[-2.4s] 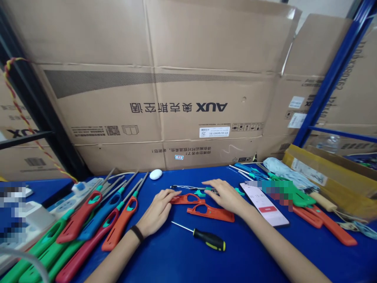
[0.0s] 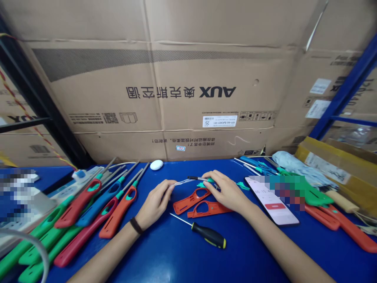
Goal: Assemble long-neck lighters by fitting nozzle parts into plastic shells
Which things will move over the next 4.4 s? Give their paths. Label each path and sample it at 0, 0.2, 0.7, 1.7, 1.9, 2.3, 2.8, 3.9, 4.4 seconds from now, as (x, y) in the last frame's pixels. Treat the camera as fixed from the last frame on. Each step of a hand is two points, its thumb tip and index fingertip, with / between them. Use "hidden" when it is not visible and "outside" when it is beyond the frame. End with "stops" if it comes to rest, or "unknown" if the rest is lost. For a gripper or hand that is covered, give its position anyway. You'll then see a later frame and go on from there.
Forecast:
metal lighter nozzle with green collar and wires: (209, 180) (209, 184) (210, 187) (205, 195) (205, 196) (206, 193) (205, 194) (202, 193) (207, 194)
left hand: (173, 188)/(179, 186) (174, 190)/(180, 189) (178, 193)/(182, 194) (181, 198)/(186, 194) (181, 196)/(186, 194) (183, 199)/(187, 191) (182, 199)/(188, 193) stops
right hand: (206, 182)/(202, 180) (205, 185)/(199, 184) (205, 184)/(200, 187) (197, 197)/(194, 198) (196, 200)/(192, 197) (198, 196)/(195, 193) (197, 198)/(193, 194) (197, 197)/(193, 194) (199, 194)/(196, 198)

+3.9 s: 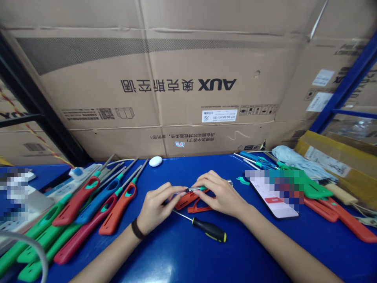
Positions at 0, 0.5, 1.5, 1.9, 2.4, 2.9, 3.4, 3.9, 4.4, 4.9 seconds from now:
left hand: (181, 194)/(186, 188) (181, 195)/(185, 190) (182, 195)/(187, 192) (183, 197)/(189, 192) (183, 196)/(188, 191) (183, 196)/(188, 192) (183, 197)/(188, 193) (185, 196)/(189, 193) (185, 196)/(188, 196) (185, 196)/(187, 192)
right hand: (197, 193)/(192, 190) (199, 189)/(196, 193) (199, 194)/(199, 195) (197, 194)/(195, 196) (198, 194)/(196, 193) (197, 195)/(193, 192) stops

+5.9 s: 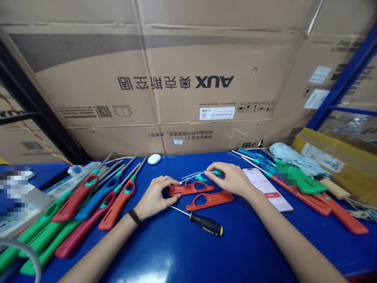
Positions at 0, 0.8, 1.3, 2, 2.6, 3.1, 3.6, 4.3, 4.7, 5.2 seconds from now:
metal lighter nozzle with green collar and wires: (217, 172) (218, 175) (217, 179) (218, 182) (220, 180) (219, 178) (217, 179) (218, 177) (216, 181) (211, 188)
left hand: (179, 194)/(182, 186) (177, 195)/(180, 185) (181, 194)/(182, 184) (181, 194)/(184, 183) (181, 194)/(187, 184) (182, 194)/(186, 181) (182, 194)/(185, 180) (180, 182)/(182, 181) (180, 183)/(183, 180) (182, 185)/(185, 181)
right hand: (208, 173)/(208, 174) (208, 174)/(208, 176) (208, 182)/(209, 181) (209, 184)/(211, 185) (210, 181)/(212, 182) (208, 178)/(208, 179) (207, 179)/(208, 179) (208, 178)/(206, 176) (205, 183)/(205, 180) (200, 188)/(199, 190)

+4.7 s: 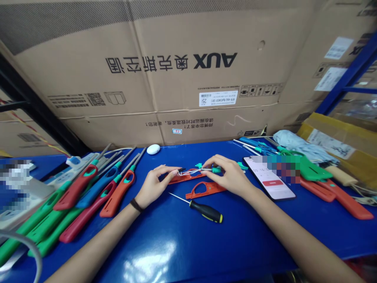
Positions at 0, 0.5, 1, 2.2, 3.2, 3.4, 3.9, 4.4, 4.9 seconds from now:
metal lighter nozzle with green collar and wires: (216, 170) (210, 177) (212, 175) (207, 170) (206, 170) (205, 168) (208, 170) stops
left hand: (179, 172)/(182, 169) (181, 174)/(184, 170) (182, 175)/(184, 170) (185, 182)/(187, 174) (185, 181)/(190, 177) (183, 182)/(189, 177) (180, 181)/(187, 173) (181, 181)/(188, 179) (181, 181)/(188, 179)
right hand: (204, 171)/(204, 169) (199, 176)/(198, 179) (201, 169)/(199, 172) (197, 171)/(189, 172) (198, 173)/(190, 171) (200, 176)/(196, 172) (198, 174)/(198, 176) stops

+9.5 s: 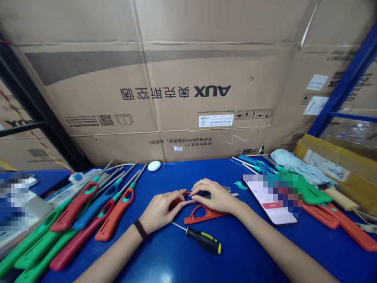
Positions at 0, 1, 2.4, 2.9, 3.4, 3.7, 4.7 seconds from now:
orange-red plastic lighter shell half: (186, 197) (189, 199) (188, 199) (188, 199) (181, 203) stops
small clear fuel tank: (226, 189) (226, 189) (226, 189) (226, 189) (226, 189) (226, 189) (220, 180)
left hand: (186, 203)/(186, 204) (186, 204)/(185, 206) (185, 203)/(184, 205) (185, 203)/(184, 205) (182, 196)/(180, 191) (142, 166)/(140, 163) (216, 186)/(210, 181)
right hand: (195, 197)/(192, 196) (209, 198)/(204, 198) (209, 202)/(204, 203) (203, 200)/(197, 196) (185, 203)/(186, 203) stops

